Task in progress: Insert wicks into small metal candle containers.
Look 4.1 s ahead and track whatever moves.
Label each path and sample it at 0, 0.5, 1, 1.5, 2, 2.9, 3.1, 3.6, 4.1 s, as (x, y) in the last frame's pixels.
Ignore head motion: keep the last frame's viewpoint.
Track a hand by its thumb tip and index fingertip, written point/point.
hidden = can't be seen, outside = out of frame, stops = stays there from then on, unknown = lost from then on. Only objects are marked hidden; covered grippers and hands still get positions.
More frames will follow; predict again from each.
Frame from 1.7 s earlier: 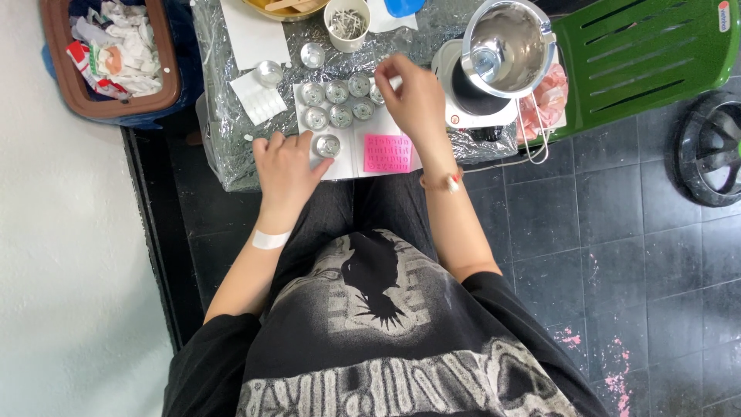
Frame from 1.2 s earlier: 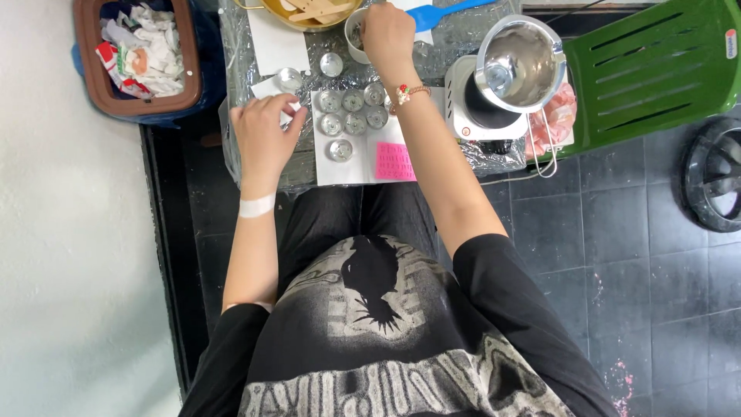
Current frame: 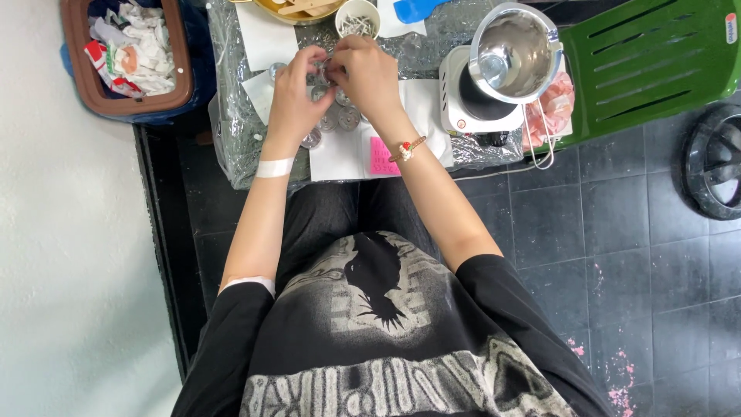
small round metal candle tin: (323, 70) (326, 69) (335, 76) (341, 83) (343, 83) (347, 87) (351, 91) stops
left hand: (336, 90)/(322, 52) (337, 90)/(328, 55) (349, 95)/(332, 54) (353, 102)/(340, 61) (348, 102)/(333, 63) (351, 106)/(339, 67) (354, 107)/(344, 77) (356, 109)/(348, 83) (356, 111)/(349, 92)
right hand: (335, 71)/(333, 69) (337, 75)/(339, 69) (347, 80)/(351, 78) (353, 88)/(354, 84) (353, 88)/(356, 82) (354, 91)/(355, 83) (358, 93)/(360, 89) (359, 93)/(362, 94) (365, 96)/(362, 97)

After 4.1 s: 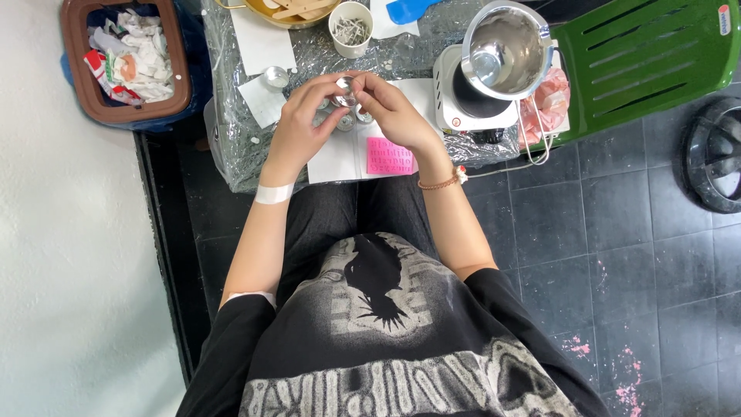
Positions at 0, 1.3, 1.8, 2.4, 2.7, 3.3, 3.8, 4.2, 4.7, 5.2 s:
small round metal candle tin: (345, 91) (345, 83) (354, 79) (350, 80) (346, 83) (351, 85) stops
left hand: (348, 109)/(340, 91) (346, 103)/(338, 88) (350, 97)/(338, 94) (344, 95)/(336, 92) (340, 97)/(336, 94) (290, 69)/(281, 72) (312, 81)/(314, 71) (349, 107)/(349, 75) stops

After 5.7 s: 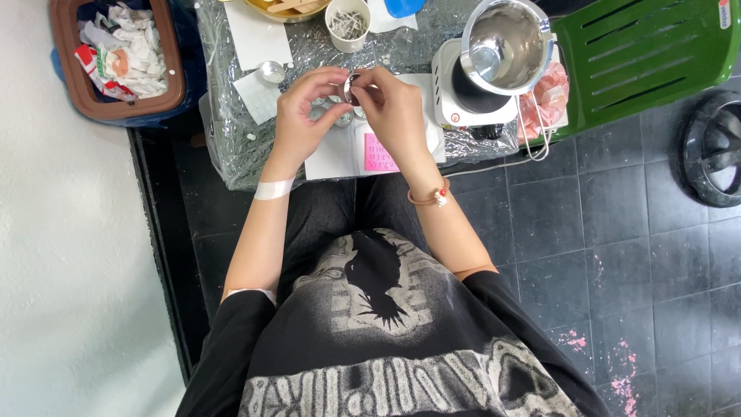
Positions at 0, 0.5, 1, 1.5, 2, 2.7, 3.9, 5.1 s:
small round metal candle tin: (353, 88) (355, 92) (356, 91) (323, 89) (271, 89) (273, 85) (332, 83) (350, 95)
short white candle wick: hidden hidden hidden hidden hidden hidden (360, 78) (357, 96)
left hand: (350, 106)/(345, 78) (350, 111)/(343, 82) (349, 112)/(341, 82) (330, 108)/(311, 76) (289, 103)/(256, 73) (293, 100)/(261, 73) (340, 99)/(323, 64) (354, 114)/(351, 79)
right hand: (356, 88)/(361, 85) (382, 105)/(363, 90) (379, 106)/(358, 87) (349, 70)/(342, 59) (348, 16)/(337, 16) (349, 7)/(348, 3) (365, 84)/(367, 78) (356, 99)/(364, 80)

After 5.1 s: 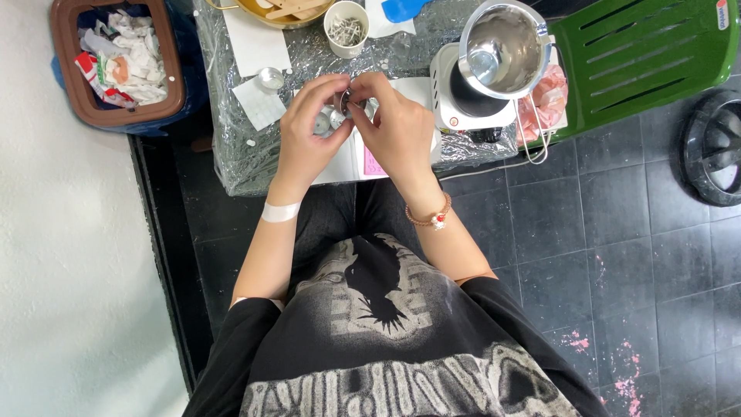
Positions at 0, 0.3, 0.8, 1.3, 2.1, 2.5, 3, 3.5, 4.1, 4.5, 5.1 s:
small round metal candle tin: (345, 100) (346, 101) (346, 100) (348, 103) (334, 95) (338, 98) (331, 117) (336, 152) stops
short white candle wick: (352, 101) (351, 102) (351, 101) (352, 102) (383, 97) (370, 111) (371, 108) (380, 127) hidden hidden hidden
left hand: (349, 118)/(345, 83) (350, 116)/(345, 83) (348, 116)/(342, 82) (350, 119)/(344, 86) (345, 113)/(328, 79) (346, 114)/(328, 84) (338, 132)/(330, 100) (340, 167)/(326, 145) (338, 164)/(325, 137) (343, 164)/(330, 140) (396, 186)/(400, 172)
right hand: (351, 104)/(358, 85) (348, 102)/(360, 85) (348, 107)/(361, 82) (349, 107)/(358, 80) (390, 105)/(396, 87) (368, 118)/(371, 100) (378, 117)/(377, 96) (380, 132)/(381, 118) (384, 147)/(386, 138) (382, 149)/(385, 140) (398, 138)/(397, 130)

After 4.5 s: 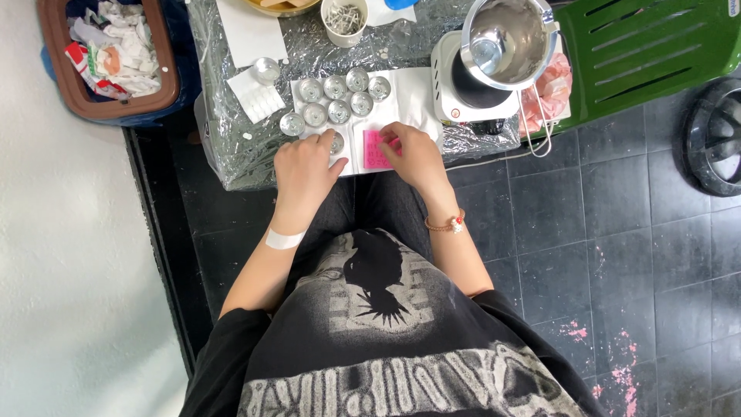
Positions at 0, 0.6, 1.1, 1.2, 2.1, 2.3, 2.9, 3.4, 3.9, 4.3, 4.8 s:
short white candle wick: hidden hidden hidden hidden (392, 125) (393, 120) (370, 30) hidden hidden hidden hidden
left hand: (342, 161)/(329, 136) (396, 183)/(400, 169) (405, 190)/(405, 163) (406, 189)/(406, 160) (410, 186)/(409, 157) (405, 181)/(407, 153) (315, 142)/(312, 131) (267, 131)/(264, 126) (315, 146)/(312, 141) (335, 163)/(335, 160) (338, 166)/(335, 159)
right hand: (381, 146)/(384, 136) (398, 135)/(396, 126) (393, 136)/(393, 130) (394, 134)/(393, 128) (392, 129)/(393, 118) (393, 126)/(394, 114) (369, 30)/(370, 25) (352, 30)/(349, 29) (352, 16)/(347, 12) (352, 6)/(357, 4) outside

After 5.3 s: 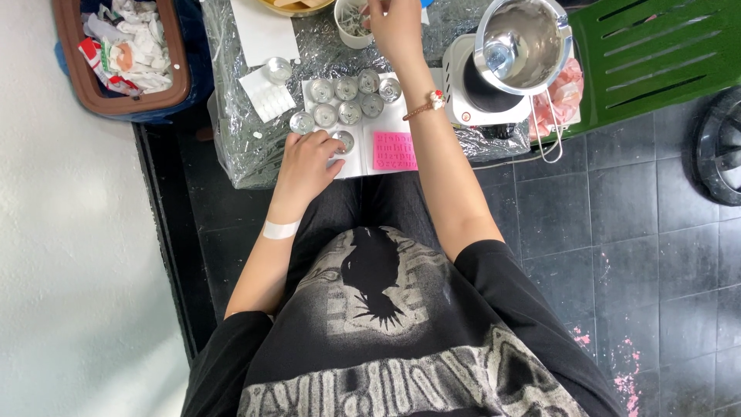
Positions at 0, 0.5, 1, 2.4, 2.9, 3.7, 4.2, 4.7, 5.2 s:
small round metal candle tin: (342, 141) (341, 140) (333, 139) (303, 29) (303, 50) stops
stack of metal candle tins: hidden hidden hidden hidden hidden (366, 109) (363, 147) (360, 171) (296, 143)
left hand: (342, 162)/(341, 154) (335, 157)/(326, 148) (334, 153)/(330, 149) (298, 51)/(288, 40) (305, 60)/(298, 53) (377, 130)/(371, 79) (372, 165)/(358, 130) (372, 184)/(355, 152) (316, 141)/(297, 120)
right hand: outside (365, 3)/outside (359, 9)/(369, 2) unknown

